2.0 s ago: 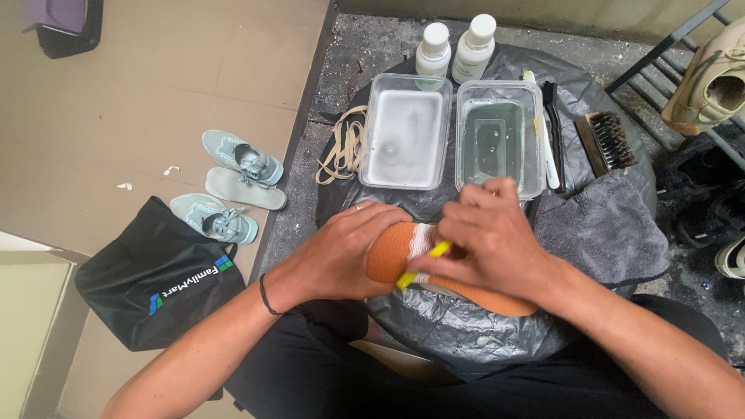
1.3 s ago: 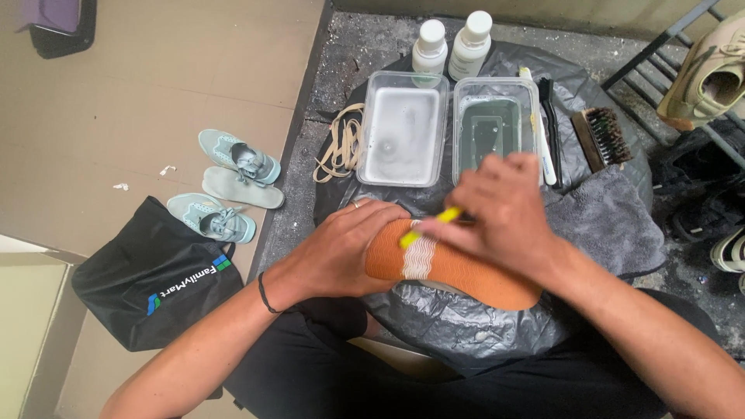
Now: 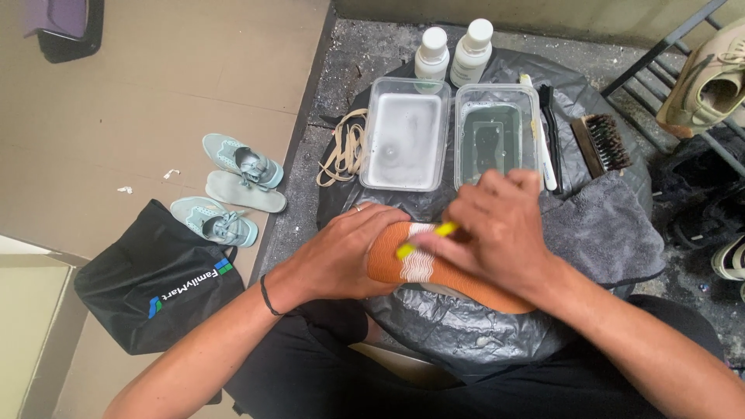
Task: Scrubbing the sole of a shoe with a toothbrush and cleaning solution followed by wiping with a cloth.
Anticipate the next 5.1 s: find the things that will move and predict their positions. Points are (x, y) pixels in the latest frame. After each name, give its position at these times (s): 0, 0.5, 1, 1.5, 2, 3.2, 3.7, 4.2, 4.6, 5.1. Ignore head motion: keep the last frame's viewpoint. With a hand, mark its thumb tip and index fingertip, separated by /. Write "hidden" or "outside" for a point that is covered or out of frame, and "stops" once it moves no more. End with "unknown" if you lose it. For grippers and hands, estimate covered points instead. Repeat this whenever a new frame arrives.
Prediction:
yellow toothbrush: (446, 229) (455, 212) (440, 251) (458, 229) (476, 210) (481, 226) (471, 252) (494, 201) (477, 239) (497, 201)
right hand: (413, 249)/(459, 233) (418, 223)/(469, 211) (410, 276)/(442, 253) (425, 251)/(466, 233) (438, 226)/(485, 212) (449, 245)/(485, 228) (442, 279)/(476, 254) (459, 215)/(505, 201) (447, 264)/(478, 243) (465, 216)/(508, 202)

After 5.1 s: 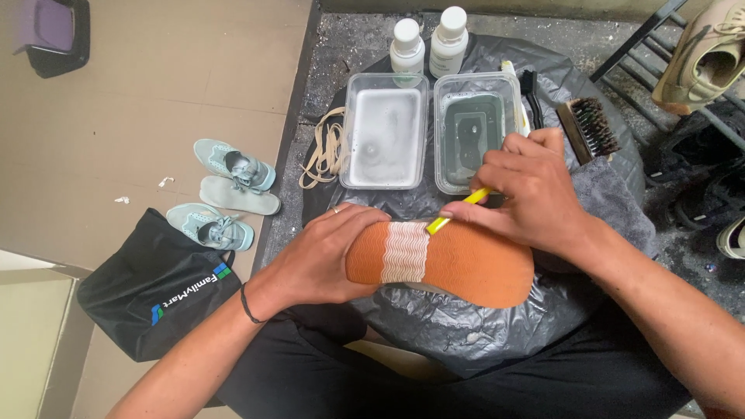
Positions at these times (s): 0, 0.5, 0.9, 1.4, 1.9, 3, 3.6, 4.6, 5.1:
yellow toothbrush: (475, 197) (456, 250) (469, 205) (449, 251) (468, 193) (437, 250) (423, 261) (425, 247) (431, 228)
right hand: (442, 215)/(486, 197) (426, 278)/(467, 249) (437, 235)/(469, 208) (423, 285)/(454, 257) (432, 208)/(473, 195) (405, 274)/(437, 253) (386, 274)/(426, 260) (389, 267)/(428, 251) (394, 239)/(443, 233)

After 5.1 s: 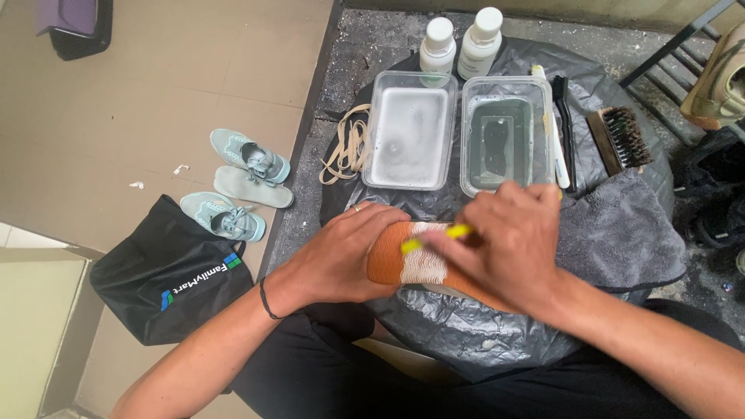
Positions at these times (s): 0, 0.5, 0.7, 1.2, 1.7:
yellow toothbrush: (458, 232) (460, 225) (446, 263) (472, 212) (456, 265)
right hand: (419, 241)/(469, 237) (424, 237)/(469, 230) (406, 277)/(450, 264) (433, 219)/(485, 218) (419, 284)/(459, 269)

